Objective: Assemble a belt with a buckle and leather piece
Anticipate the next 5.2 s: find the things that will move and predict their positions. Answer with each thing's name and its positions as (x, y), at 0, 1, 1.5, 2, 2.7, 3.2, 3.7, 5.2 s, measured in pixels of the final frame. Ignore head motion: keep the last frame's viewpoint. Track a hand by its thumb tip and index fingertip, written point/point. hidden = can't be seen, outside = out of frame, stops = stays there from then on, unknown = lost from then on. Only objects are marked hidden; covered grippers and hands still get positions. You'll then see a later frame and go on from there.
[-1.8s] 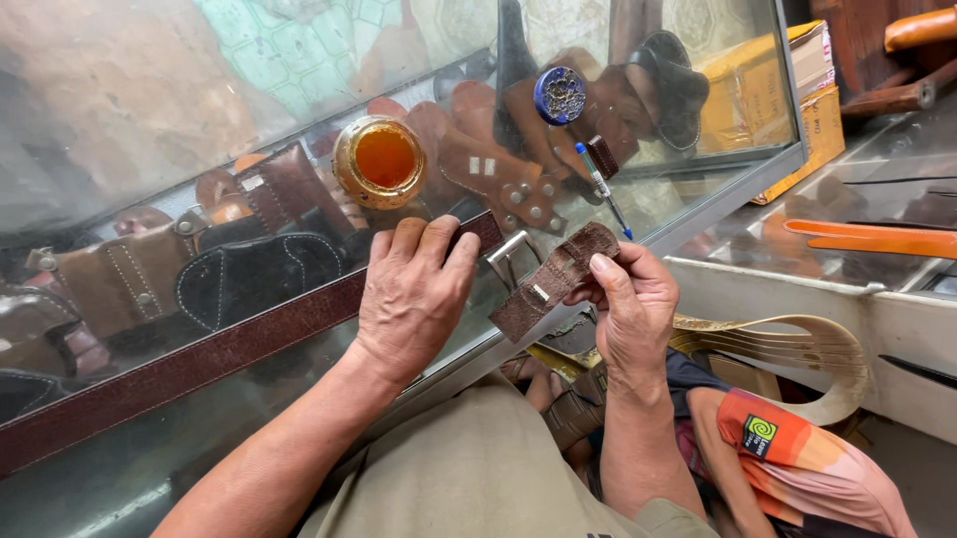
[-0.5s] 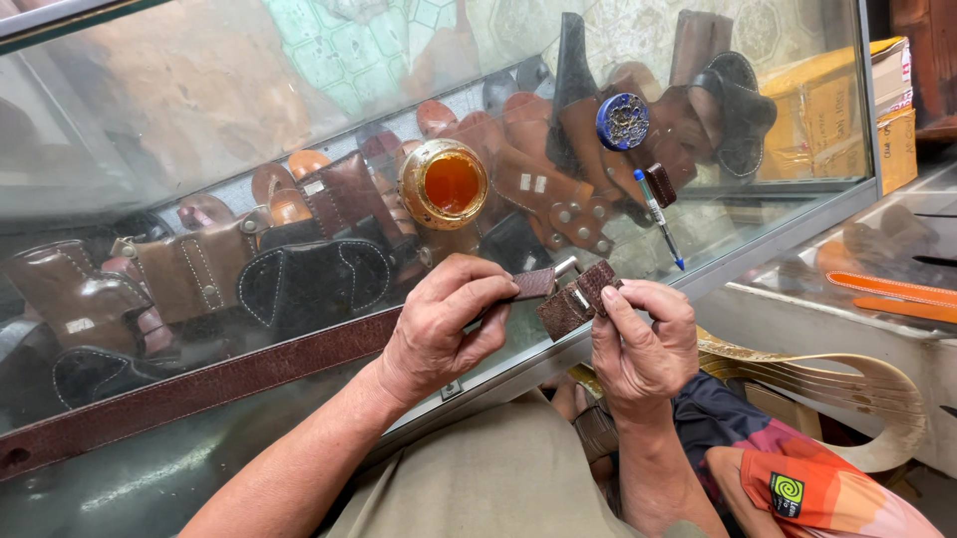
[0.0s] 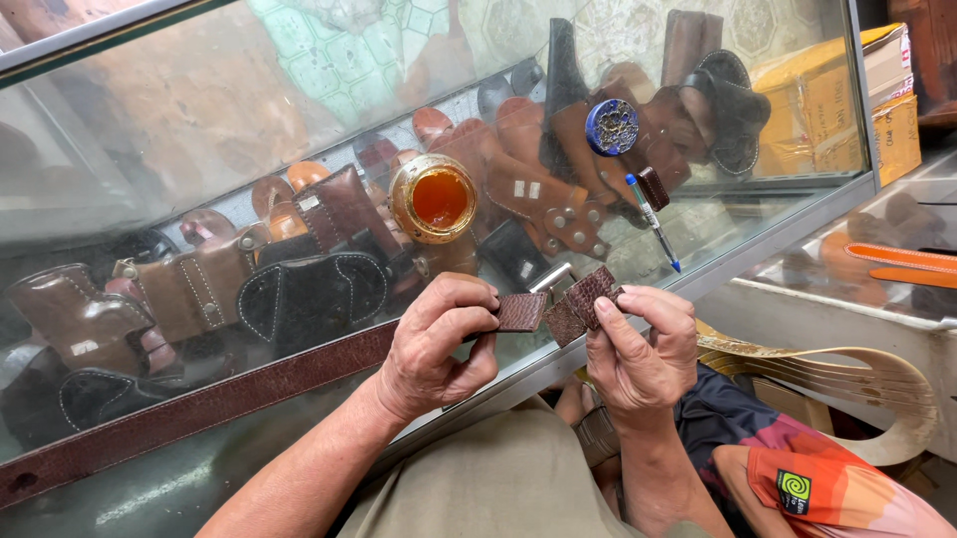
long brown leather belt strap: (194, 403) (192, 407) (184, 408) (174, 414) (167, 419) (166, 416) (167, 416) (110, 473)
short brown leather piece: (580, 305) (577, 264) stops
jar of amber glue: (434, 199) (434, 199) (434, 199) (434, 199) (434, 199) (434, 199) (434, 199) (413, 216)
blue jar lid: (612, 127) (612, 127) (612, 127) (612, 127) (612, 127) (612, 127) (612, 127) (428, 217)
left hand: (491, 323)/(499, 325) (494, 334)/(501, 323) (501, 344)/(512, 332) (500, 340)/(511, 331) (501, 333)/(517, 312) (501, 328)/(515, 305) (502, 328)/(514, 309) (457, 244)/(429, 152)
right hand: (598, 307)/(596, 305) (575, 326)/(561, 322) (541, 332)/(539, 338) (523, 327)/(520, 330) (519, 322)/(526, 327) (522, 314)/(526, 319) (529, 312)/(527, 317) (463, 206)/(382, 222)

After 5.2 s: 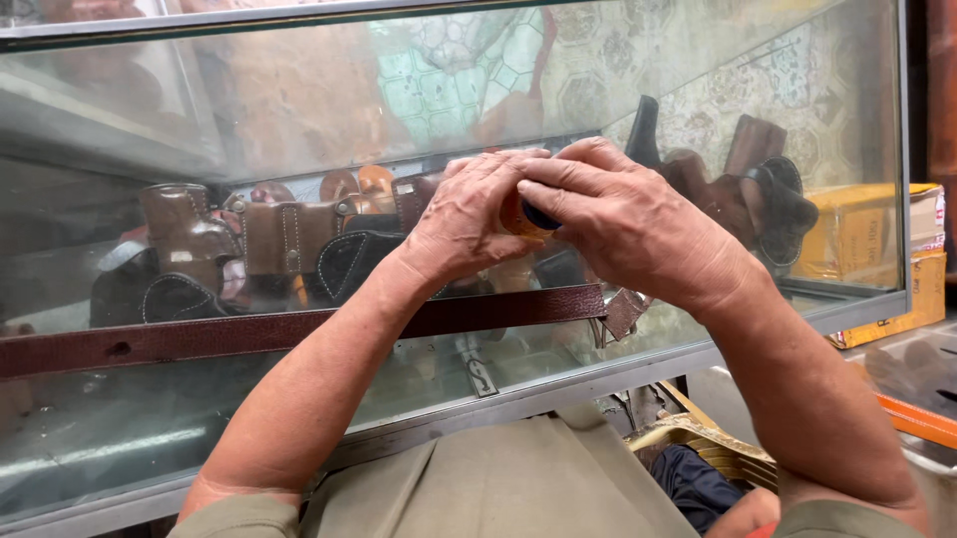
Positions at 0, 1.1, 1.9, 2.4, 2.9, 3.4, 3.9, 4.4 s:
long brown leather belt strap: (254, 332) (216, 410) (96, 440) outside hidden hidden hidden hidden
jar of amber glue: (516, 212) (523, 187) (523, 187) (523, 187) hidden hidden hidden hidden
blue jar lid: (541, 209) (543, 172) (543, 172) hidden hidden hidden hidden hidden
left hand: (548, 244)/(549, 162) (358, 344)/(329, 322) outside/(146, 527) outside outside outside outside outside
right hand: (585, 201)/(521, 195) (488, 234)/(564, 143) (172, 406)/(173, 378) outside outside outside outside outside

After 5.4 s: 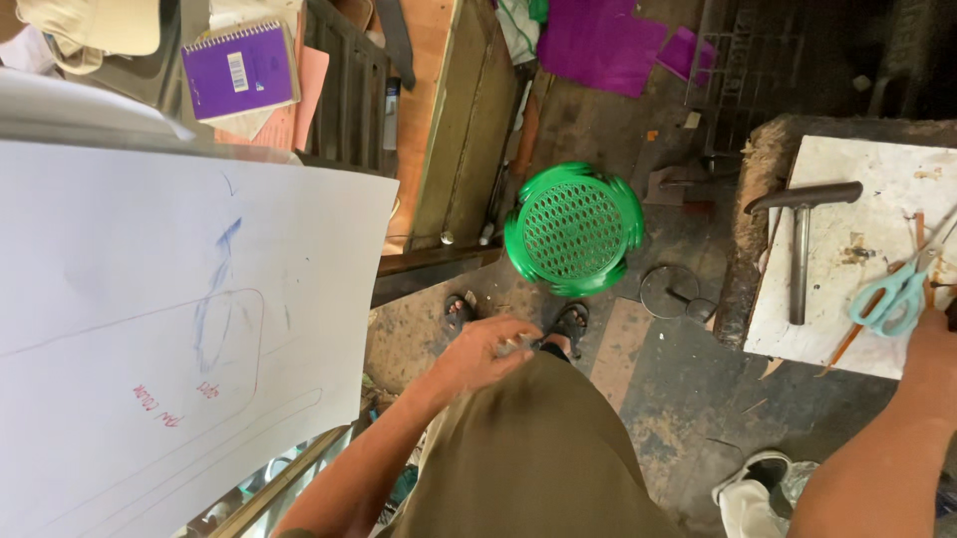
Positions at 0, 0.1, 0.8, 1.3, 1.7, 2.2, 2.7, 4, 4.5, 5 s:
red and black utility knife: (951, 311) (951, 299) (494, 183) (448, 245) (480, 244) (778, 224) (891, 242) stops
translucent plastic blade case: hidden hidden (387, 91) (388, 128) (436, 121) (889, 237) outside outside outside outside
stack of spare cutter blades: hidden hidden hidden hidden hidden hidden hidden (911, 288) outside outside
left hand: (530, 352)/(539, 338) (517, 341)/(526, 332) (503, 225)/(489, 186) (466, 277)/(444, 251) (493, 275)/(477, 246) (765, 250)/(760, 231) (949, 284)/(931, 257) (904, 260)/(905, 267) (875, 247)/(876, 238) (918, 251)/(909, 224)
right hand: (939, 309)/(939, 339) (933, 294)/(934, 321) (514, 155)/(510, 190) (392, 148)/(396, 80) (454, 115)/(471, 105) (930, 276)/(936, 264) outside (952, 290)/(947, 281) outside outside

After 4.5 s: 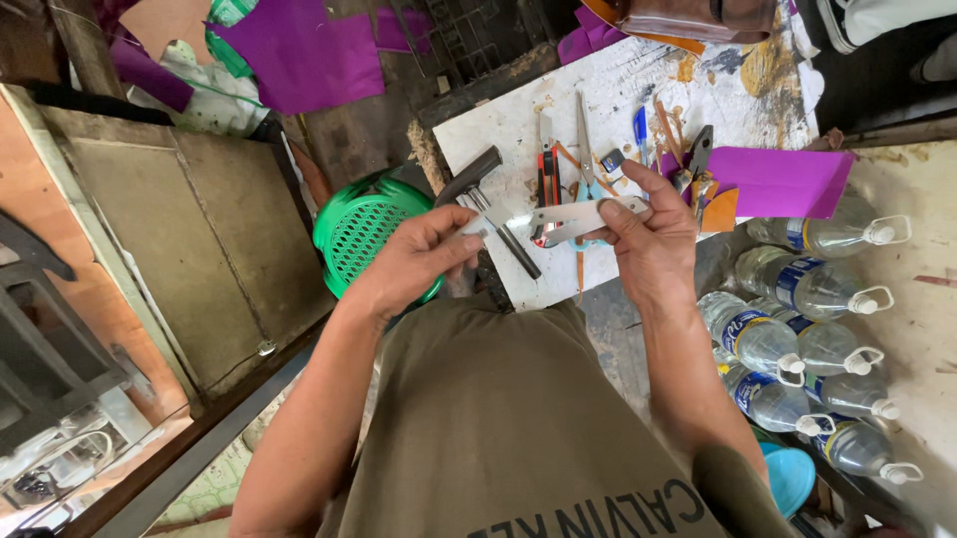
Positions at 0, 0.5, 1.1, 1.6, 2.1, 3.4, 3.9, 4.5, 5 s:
translucent plastic blade case: (486, 223) (477, 206) (479, 204) (477, 203) (468, 203) (482, 242) (483, 242) (483, 253) (500, 251)
stack of spare cutter blades: (583, 220) (572, 225) (568, 224) (568, 219) (560, 212) (578, 202) (563, 205) (542, 220) (547, 229)
left hand: (478, 242)/(485, 225) (511, 226)/(501, 199) (507, 220)/(502, 207) (507, 218)/(502, 204) (500, 218)/(489, 206) (496, 262)/(493, 247) (506, 259)/(503, 245) (511, 265)/(509, 250) (523, 266)/(520, 254)
right hand: (609, 206)/(624, 173) (590, 216)/(598, 177) (581, 215)/(587, 199) (581, 213)/(589, 192) (599, 221)/(617, 185) (601, 178)/(611, 165) (583, 182)/(594, 182) (553, 193)/(561, 189) (533, 218)/(521, 178)

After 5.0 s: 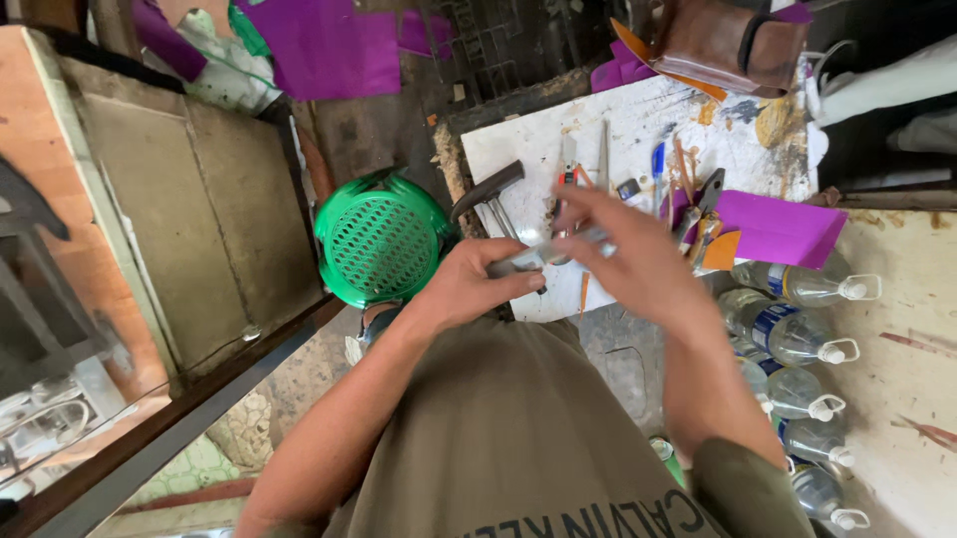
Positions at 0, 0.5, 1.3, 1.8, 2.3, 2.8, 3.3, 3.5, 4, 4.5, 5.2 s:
translucent plastic blade case: (523, 262) (510, 256) (488, 259) (322, 314) (116, 236) outside stops
small black case cap: (628, 188) (630, 187) (520, 235) (347, 284) (137, 197) outside stops
single long metal blade: hidden hidden hidden hidden outside outside outside outside (9, 198) outside (87, 257)
black pointed leather strip: (27, 199) (27, 199) (27, 199) (27, 199) (27, 199) (27, 199) (43, 178) (34, 184) (50, 180) stops
left hand: (541, 279)/(538, 267) (514, 274)/(523, 261) (495, 265)/(510, 242) (328, 315)/(340, 298) (131, 333)/(116, 322) (207, 362)/(214, 370) (213, 353)/(219, 355) (234, 346)/(241, 346) (251, 334)/(257, 331) (258, 333)/(261, 328) (91, 277)/(120, 250)
right hand: (561, 233)/(553, 194) (628, 188)/(647, 171) (527, 244)/(535, 215) (355, 288)/(343, 266) (118, 210)/(123, 188) outside (17, 214)/(29, 182) outside/(3, 204) (55, 197)/(61, 179) (14, 177)/(24, 167) (98, 246)/(83, 229)

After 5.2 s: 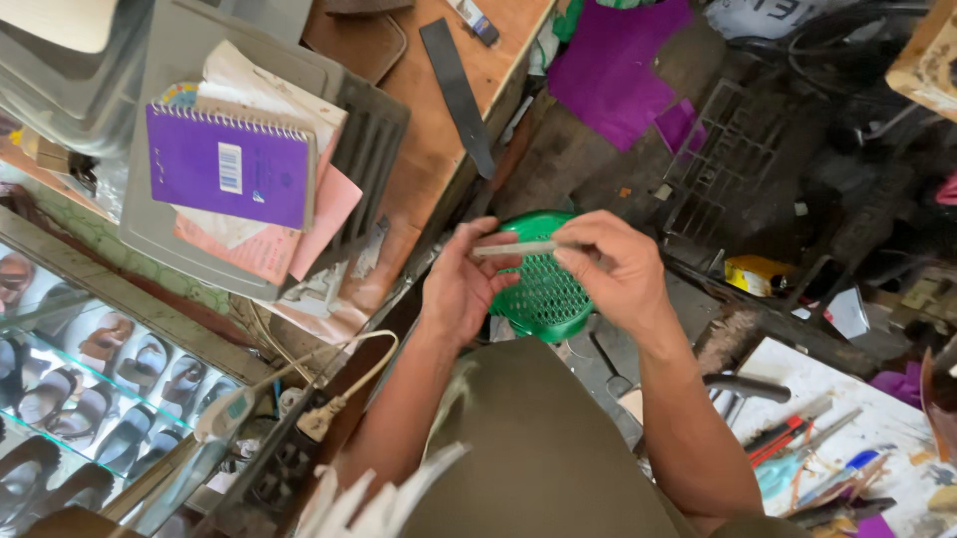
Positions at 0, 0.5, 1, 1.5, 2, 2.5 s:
single long metal blade: (520, 248) (582, 265) (550, 256) (425, 57) (404, 58) (404, 58)
left hand: (465, 229)/(495, 221) (548, 277)/(545, 256) (513, 275)/(509, 252) (508, 319)/(513, 322) (594, 379)/(601, 364) (638, 472)/(649, 464)
right hand: (547, 257)/(551, 237) (625, 266)/(631, 253) (586, 252)/(595, 225) (481, 94)/(501, 73) (755, 433)/(765, 433) (787, 442)/(818, 442)

